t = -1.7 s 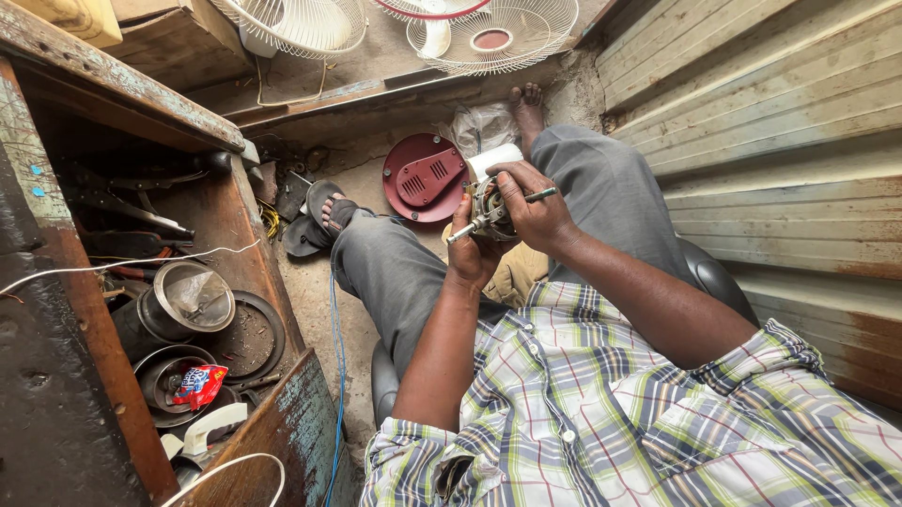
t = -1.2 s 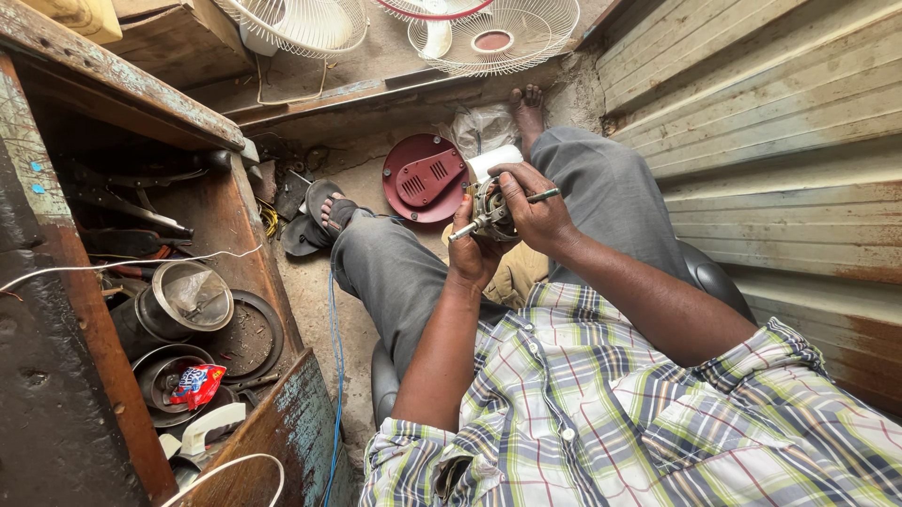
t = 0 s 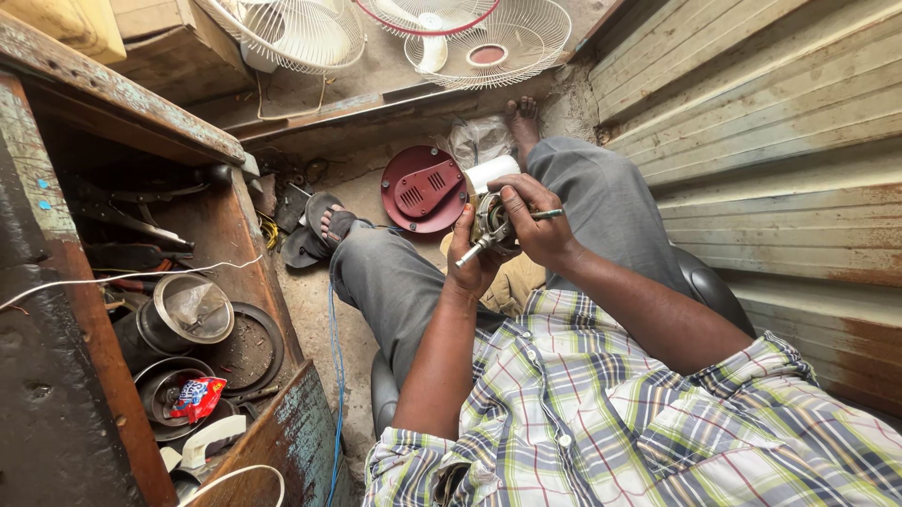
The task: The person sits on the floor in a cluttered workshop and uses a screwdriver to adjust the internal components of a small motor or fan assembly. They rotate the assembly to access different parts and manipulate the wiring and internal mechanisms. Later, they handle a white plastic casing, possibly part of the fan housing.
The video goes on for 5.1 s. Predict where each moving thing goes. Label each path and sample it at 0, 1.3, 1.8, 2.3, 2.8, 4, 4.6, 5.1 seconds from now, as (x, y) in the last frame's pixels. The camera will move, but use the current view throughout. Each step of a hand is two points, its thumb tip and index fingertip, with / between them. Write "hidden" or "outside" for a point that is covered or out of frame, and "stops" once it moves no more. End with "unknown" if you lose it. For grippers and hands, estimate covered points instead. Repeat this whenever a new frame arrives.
small metal fan motor with white casing: (496, 224) (495, 225) (496, 227) (495, 238) (493, 251) stops
metal tool with rod handle: (475, 249) (474, 252) (472, 251) (469, 259) (472, 275) (468, 270) (468, 278) (476, 282)
left hand: (465, 207)/(499, 197) (468, 207)/(504, 198) (468, 206)/(503, 201) (463, 219)/(495, 209) (465, 236)/(496, 226) (463, 226)/(496, 215) stops
right hand: (504, 190)/(493, 187) (504, 194)/(495, 188) (507, 198)/(498, 192) (504, 207)/(494, 199) (501, 224)/(492, 216) (497, 225)/(493, 211) (505, 216)/(494, 208) (505, 224)/(496, 213)

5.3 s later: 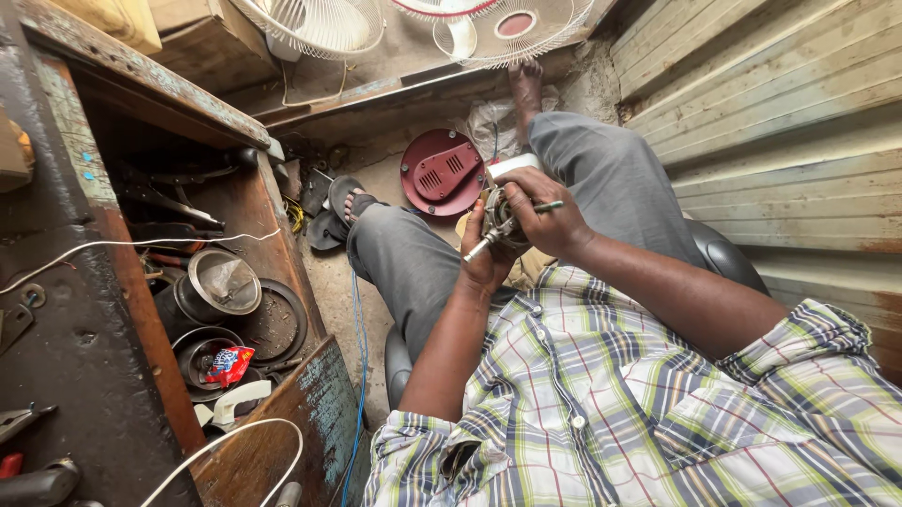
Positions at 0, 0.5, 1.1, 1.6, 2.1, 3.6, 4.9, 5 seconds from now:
small metal fan motor with white casing: (503, 218) (497, 214) (484, 208) (490, 209) (477, 201) (494, 207) stops
metal tool with rod handle: (482, 245) (463, 241) (482, 199) (452, 180) (493, 189) (470, 172) (528, 204) (528, 204)
left hand: (475, 204)/(508, 191) (458, 202)/(492, 184) (445, 200)/(480, 177) (450, 201)/(487, 181) (438, 201)/(473, 178) (460, 200)/(496, 182) stops
right hand: (508, 188)/(499, 178) (532, 244)/(483, 190) (537, 225)/(557, 207) (521, 231)/(484, 189) (515, 248)/(504, 207) (515, 233)/(493, 182) (522, 221)/(500, 185) (527, 222)/(502, 187)

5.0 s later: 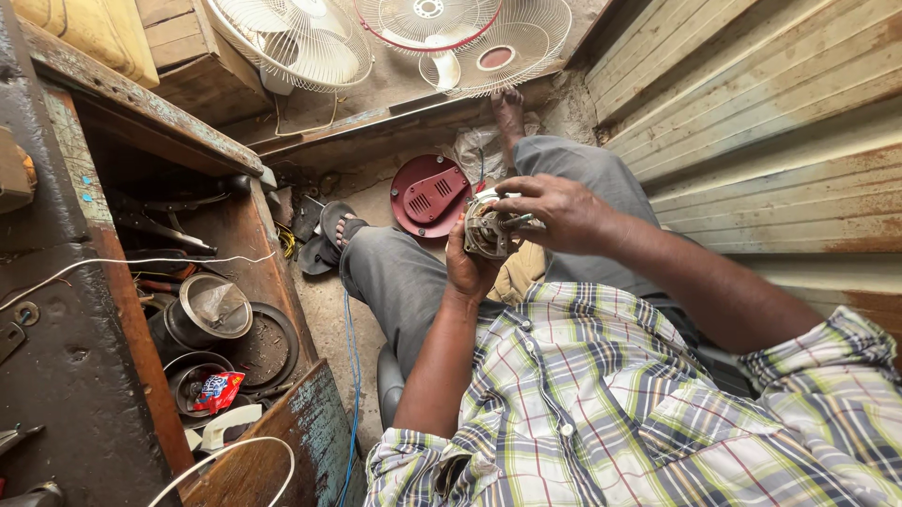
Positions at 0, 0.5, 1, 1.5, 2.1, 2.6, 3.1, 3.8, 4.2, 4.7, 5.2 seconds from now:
metal tool with rod handle: (516, 221) (482, 200) (444, 209) (446, 225) (497, 216) (485, 273) (523, 265) (500, 219) (450, 239) stops
right hand: (515, 238)/(490, 205) (544, 289)/(535, 263) (516, 250)/(503, 208) (512, 245)/(486, 195) (521, 249)/(512, 216) (509, 246)/(498, 219) (512, 237)/(476, 211) (521, 244)/(520, 206) (503, 239)/(491, 208) (511, 245)/(485, 202) (510, 248)/(505, 215)

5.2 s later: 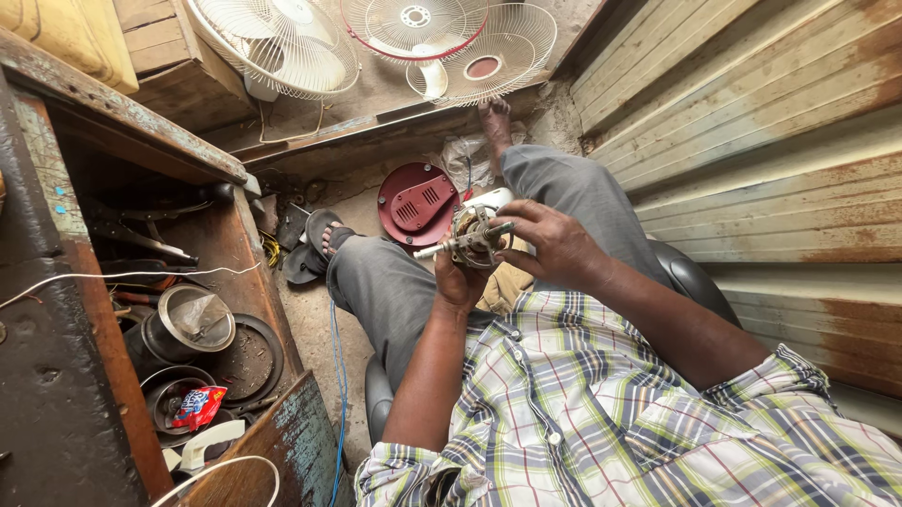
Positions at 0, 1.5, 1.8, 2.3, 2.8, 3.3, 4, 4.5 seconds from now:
metal tool with rod handle: (438, 248) (485, 266) (495, 281) (452, 282) (506, 202) (481, 226) (448, 272) (479, 288)
right hand: (497, 257)/(492, 224) (502, 252)/(475, 223) (502, 245)/(461, 205) (522, 254)/(518, 223) (501, 266)/(491, 222) (501, 271)/(491, 218) (502, 263)/(496, 228) (508, 254)/(485, 220)

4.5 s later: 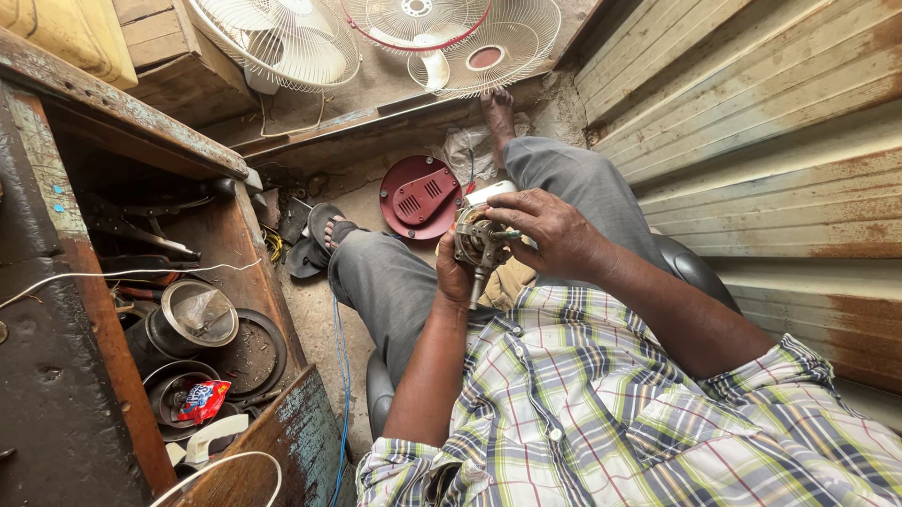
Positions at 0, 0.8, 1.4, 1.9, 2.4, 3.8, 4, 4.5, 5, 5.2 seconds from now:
metal tool with rod handle: (479, 282) (461, 279) (510, 211) (462, 280) (470, 283) (503, 282) (510, 279) stops
right hand: (508, 247)/(485, 213) (507, 251)/(489, 213) (519, 254)/(515, 224) (506, 263)/(493, 216) (509, 257)/(492, 215) (511, 256)/(483, 215) (510, 254)/(478, 216) stops

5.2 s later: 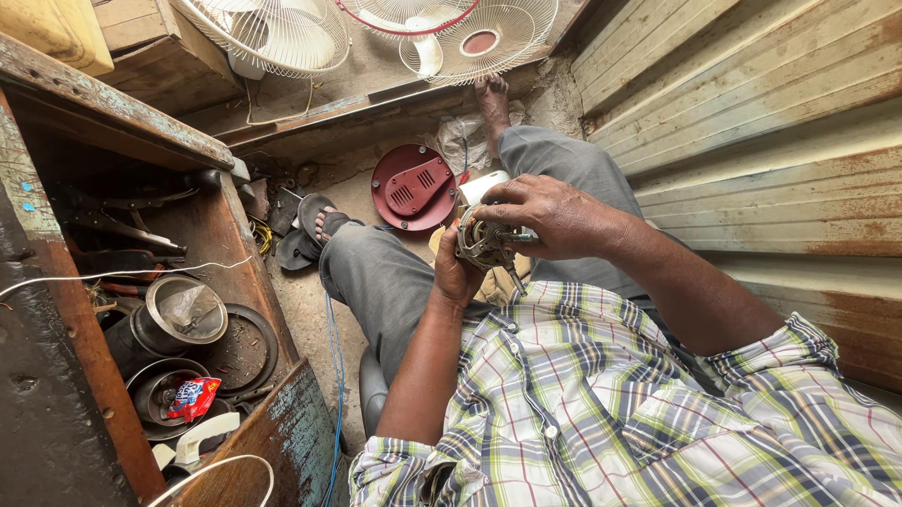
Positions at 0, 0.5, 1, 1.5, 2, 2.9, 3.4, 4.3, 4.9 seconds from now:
metal tool with rod handle: (513, 273) (498, 275) (490, 230) (447, 266) (445, 197) (519, 235) stops
right hand: (508, 253)/(472, 217) (507, 251)/(473, 207) (521, 253)/(520, 215) (506, 265)/(481, 216) (511, 262)/(496, 208) (508, 248)/(493, 213) (509, 240)/(510, 230) stops

